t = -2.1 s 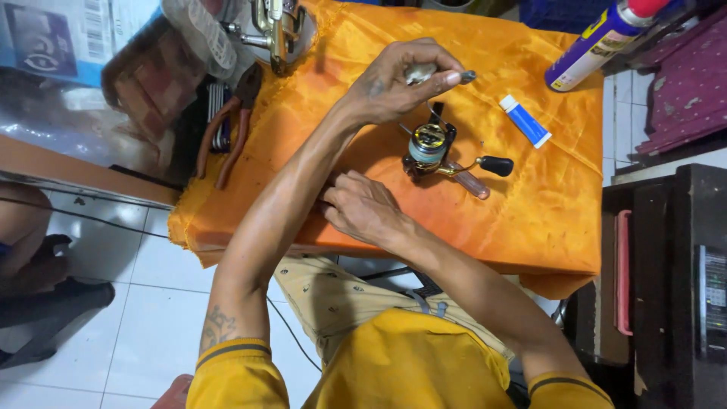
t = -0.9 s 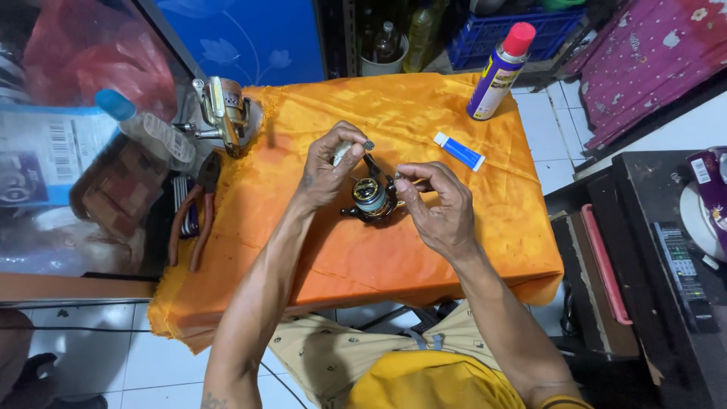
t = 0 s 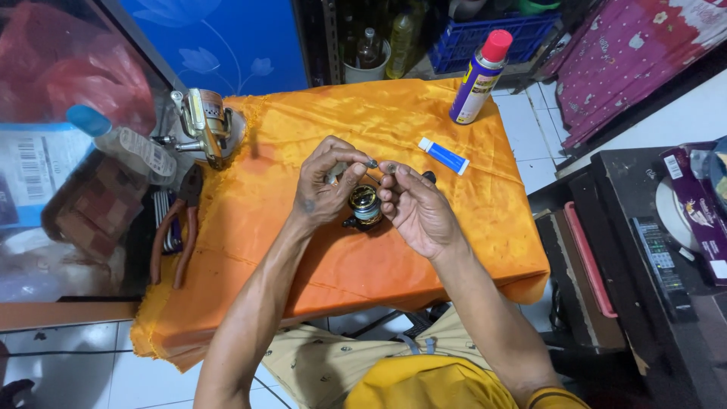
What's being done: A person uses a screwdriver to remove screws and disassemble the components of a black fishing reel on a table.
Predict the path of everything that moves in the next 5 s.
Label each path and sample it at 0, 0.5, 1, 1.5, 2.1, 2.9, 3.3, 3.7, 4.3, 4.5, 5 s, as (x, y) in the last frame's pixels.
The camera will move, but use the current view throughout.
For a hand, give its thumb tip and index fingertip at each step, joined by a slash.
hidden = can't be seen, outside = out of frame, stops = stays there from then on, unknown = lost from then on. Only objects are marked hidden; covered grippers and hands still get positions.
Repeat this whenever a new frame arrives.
tiny metal line roller: (389, 169) (390, 166) (381, 167) (374, 165) (373, 165) (373, 164) (365, 160) (367, 162) (368, 161) stops
right hand: (398, 171)/(384, 165) (398, 172)/(385, 161) (383, 175)/(384, 156) (374, 172)/(378, 158) (368, 171)/(377, 155) (376, 186)/(385, 163) (370, 181)/(371, 163) (376, 178)/(371, 165) (373, 181)/(372, 168) (375, 175)/(376, 162) (373, 186)/(382, 169)

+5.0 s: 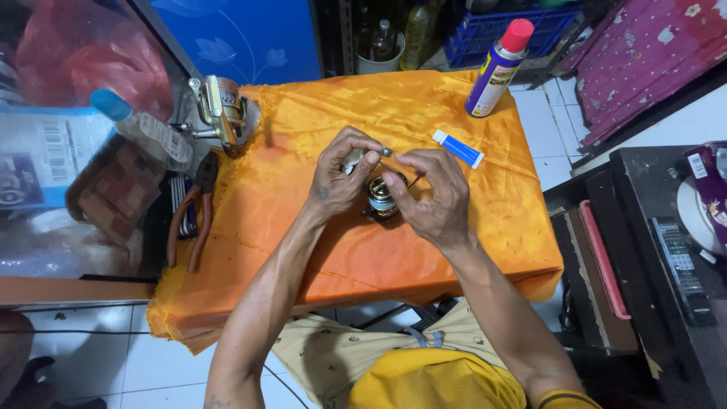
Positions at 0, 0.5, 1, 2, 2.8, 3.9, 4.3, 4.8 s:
black and gold fishing reel: (383, 200) (387, 194) (393, 182) (400, 165) (400, 169) stops
silver bail arm piece: (384, 151) (387, 149) (393, 146) (410, 170) stops
left hand: (379, 152)/(384, 146) (380, 149)/(386, 142) (381, 151)/(387, 143) (401, 174)/(409, 165) (401, 175)/(408, 168) (403, 180)/(407, 176) stops
right hand: (387, 175)/(397, 158) (368, 220)/(377, 208) (403, 195)/(402, 184) (423, 179)/(424, 171) (411, 185)/(417, 169) (409, 190)/(411, 175) stops

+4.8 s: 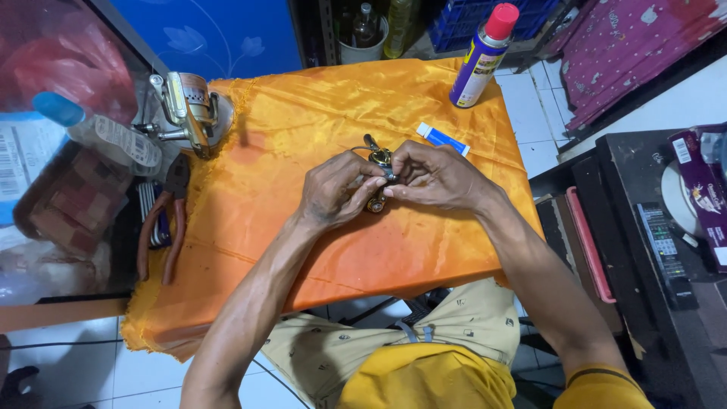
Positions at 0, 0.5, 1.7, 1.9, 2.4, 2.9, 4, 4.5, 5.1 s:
black and gold fishing reel: (381, 175) (381, 175) (382, 174) (382, 174) (382, 174) (384, 174) (394, 174) stops
silver bail arm piece: (389, 176) (388, 176) (385, 171) (386, 172) (388, 175) (389, 176) (405, 183) stops
left hand: (382, 179)/(384, 173) (382, 180)/(383, 173) (379, 176)/(380, 172) (379, 176)/(380, 172) (380, 178)/(381, 173) (382, 179)/(381, 176) (393, 190)/(394, 187) stops
right hand: (390, 188)/(390, 170) (390, 191)/(389, 174) (392, 180)/(394, 168) (391, 177)/(393, 168) (391, 186)/(394, 164) (393, 187)/(397, 165) (408, 196)/(413, 175) (411, 196)/(415, 178) (409, 194)/(417, 180)

